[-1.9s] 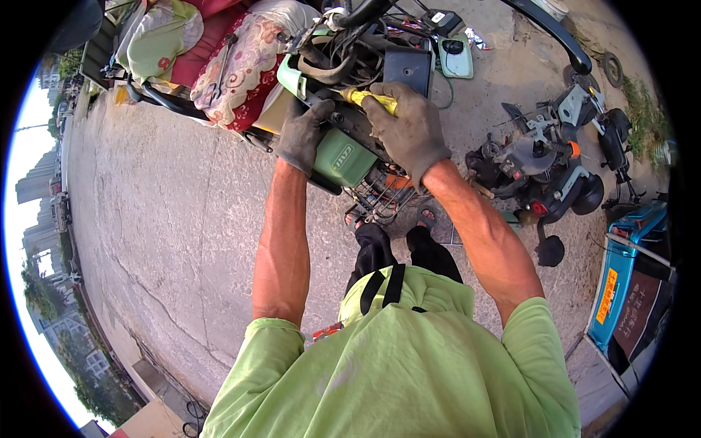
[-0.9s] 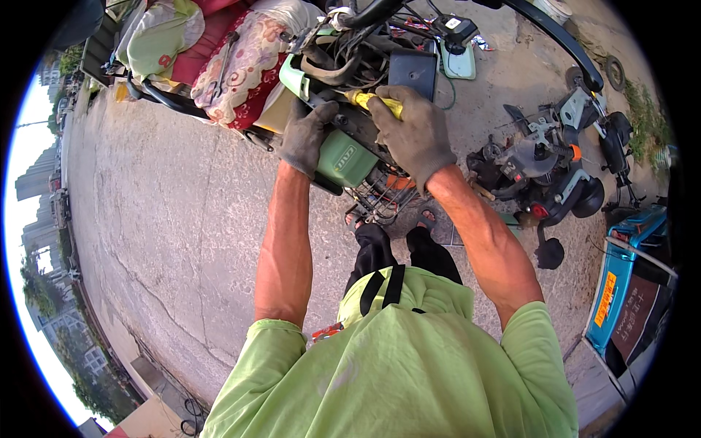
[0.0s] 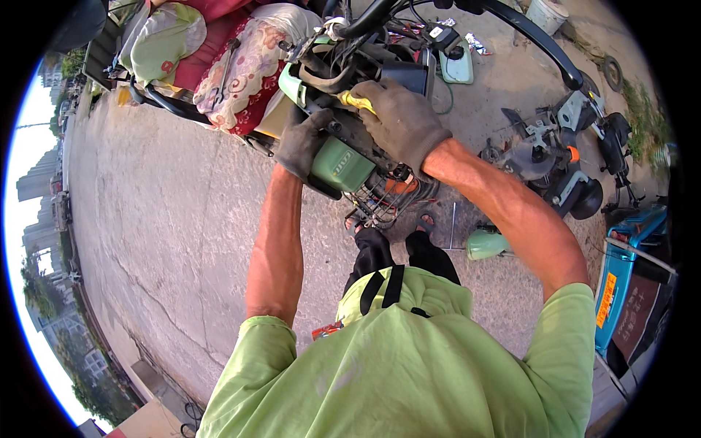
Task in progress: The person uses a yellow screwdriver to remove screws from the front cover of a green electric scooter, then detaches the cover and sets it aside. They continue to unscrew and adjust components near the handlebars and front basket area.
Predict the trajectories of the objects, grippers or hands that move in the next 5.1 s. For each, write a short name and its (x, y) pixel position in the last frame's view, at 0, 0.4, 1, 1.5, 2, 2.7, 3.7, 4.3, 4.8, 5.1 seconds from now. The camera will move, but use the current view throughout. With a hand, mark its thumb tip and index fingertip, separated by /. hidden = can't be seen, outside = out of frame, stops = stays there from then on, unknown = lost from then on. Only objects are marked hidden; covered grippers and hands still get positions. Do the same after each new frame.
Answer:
right hand: (365, 110)/(362, 91) (375, 117)/(375, 102) (363, 97)/(368, 95) (357, 92)/(367, 83) (362, 100)/(370, 80) (361, 107)/(370, 84) (363, 98)/(373, 64) (371, 108)/(376, 76) (362, 108)/(373, 72) (370, 113)/(376, 78)

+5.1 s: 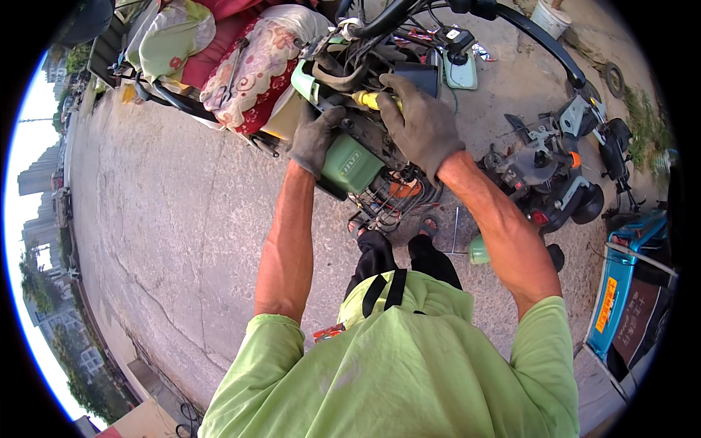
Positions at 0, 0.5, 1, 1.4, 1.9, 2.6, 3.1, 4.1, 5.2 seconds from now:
yellow screwdriver: (367, 100) (368, 107) (361, 97) (367, 101) (383, 109) (485, 141) (493, 146) (464, 110) (379, 183)
black scooter handlebar assembly: (393, 16) (393, 16) (393, 16) (393, 16) (393, 16) (393, 16) (393, 16) (375, 17) (369, 14)
left hand: (339, 109)/(333, 92) (339, 110)/(329, 92) (340, 110)/(328, 91) (340, 109)/(332, 91) (342, 110)/(332, 91) (343, 109)/(331, 93) (337, 109)/(329, 93) (326, 113)/(316, 98) (394, 165)/(387, 127)
right hand: (382, 111)/(389, 78) (373, 113)/(388, 82) (370, 97)/(381, 88) (376, 113)/(382, 86) (395, 125)/(394, 105) (516, 147)/(505, 139) (494, 108)/(483, 109) (450, 115)/(449, 119) (371, 192)/(367, 179)

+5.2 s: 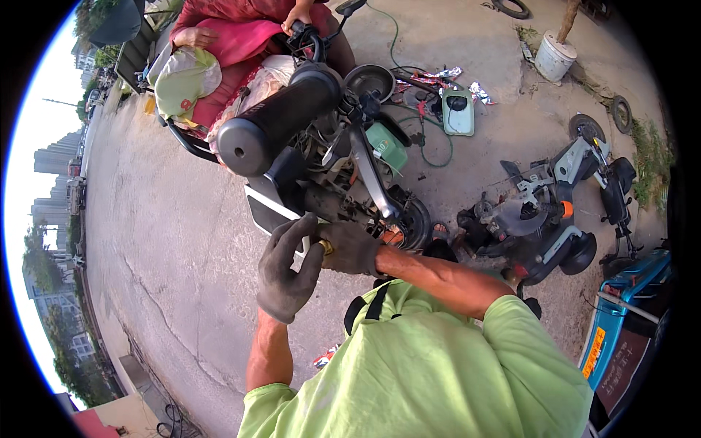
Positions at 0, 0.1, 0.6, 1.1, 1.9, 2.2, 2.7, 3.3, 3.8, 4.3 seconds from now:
yellow screwdriver: (325, 247) (324, 246) (325, 253) (355, 219) (356, 169) (359, 196) (358, 199) (355, 222) (428, 160) (401, 193)
black scooter handlebar assembly: (318, 99) (305, 103) (289, 122) (273, 133) (243, 157) (258, 148) (284, 142) (274, 139) (284, 137) (279, 136)
left hand: (312, 247)/(306, 219) (344, 233)/(340, 202) (350, 152)/(327, 122) (341, 153)/(327, 149) (322, 172)/(314, 167) (322, 212)/(321, 199) (304, 210)/(302, 203) (304, 186)/(300, 179) (295, 194)/(290, 187) (295, 194)/(290, 186)
right hand: (316, 256)/(318, 243) (321, 254)/(312, 240) (323, 265)/(312, 249) (347, 229)/(339, 215) (340, 176)/(338, 156) (340, 205)/(335, 171) (341, 205)/(348, 196) (353, 224)/(344, 198) (434, 135)/(428, 146) (416, 196)/(409, 194)

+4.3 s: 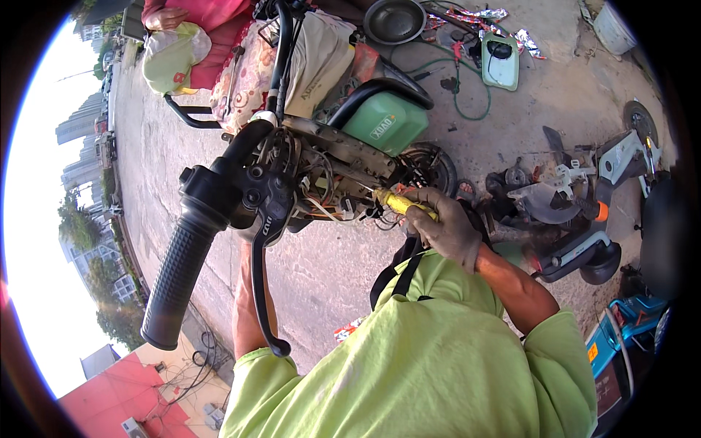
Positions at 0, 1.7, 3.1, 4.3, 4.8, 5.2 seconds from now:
black scooter handlebar assembly: (254, 134) (262, 110) (269, 108) (277, 99) (281, 98) (284, 92)
left hand: (278, 196)/(274, 185) (271, 184)/(268, 168) (275, 180)/(274, 168) (267, 180)/(266, 162) (265, 181)/(267, 163) (264, 177)/(267, 168)
right hand: (407, 212)/(405, 200) (404, 204)/(393, 211) (398, 208)/(384, 203) (395, 213)/(394, 197) (392, 217)/(384, 204) (391, 214)/(386, 201)

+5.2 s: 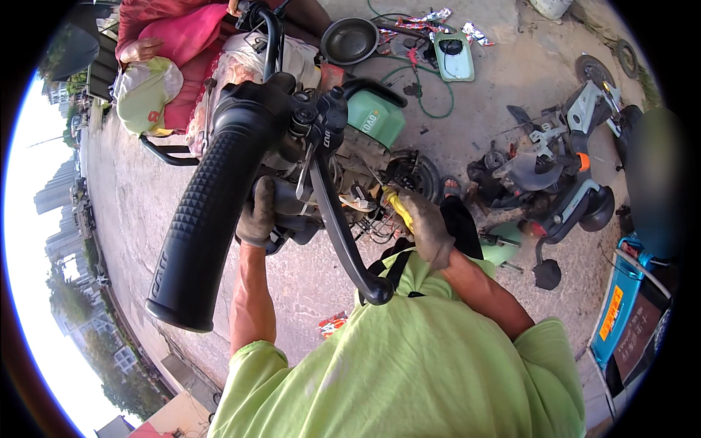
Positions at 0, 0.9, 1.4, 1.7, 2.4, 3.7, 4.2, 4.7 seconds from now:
yellow screwdriver: (394, 200) (394, 191) (396, 187) (417, 206) (402, 186) (431, 190) (415, 188) (432, 203)
black scooter handlebar assembly: (276, 90) (292, 69) (301, 69) (311, 68) (300, 71) (293, 71) (300, 89) (321, 86)
left hand: (264, 180)/(264, 173) (269, 178)/(268, 174) (272, 175)/(275, 166) (267, 169)/(270, 158) (264, 176)/(274, 169) (265, 175)/(271, 167) (283, 176)/(277, 168) (284, 174)/(281, 161)
right hand: (400, 201)/(391, 191) (398, 192)/(394, 181) (397, 192)/(392, 180) (400, 192)/(395, 181) (401, 197)/(401, 178) (429, 177)/(419, 177) (422, 197)/(417, 175) (419, 187)/(414, 187)

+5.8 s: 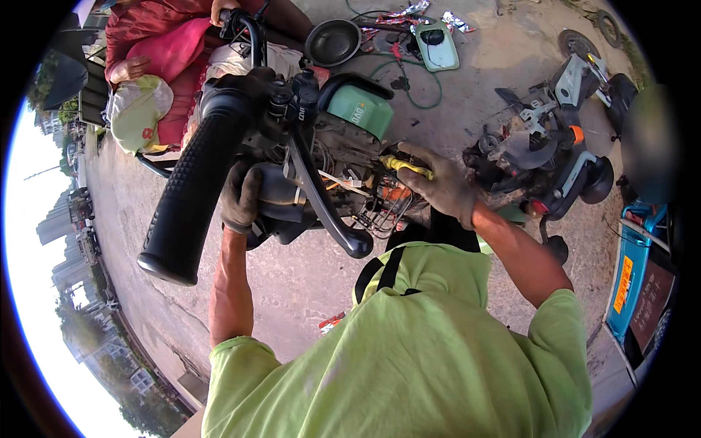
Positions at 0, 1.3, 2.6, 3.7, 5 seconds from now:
right hand: (407, 170)/(399, 147) (416, 168)/(412, 169) (411, 175)/(415, 160) (411, 176)/(410, 165) (416, 181)/(414, 170)

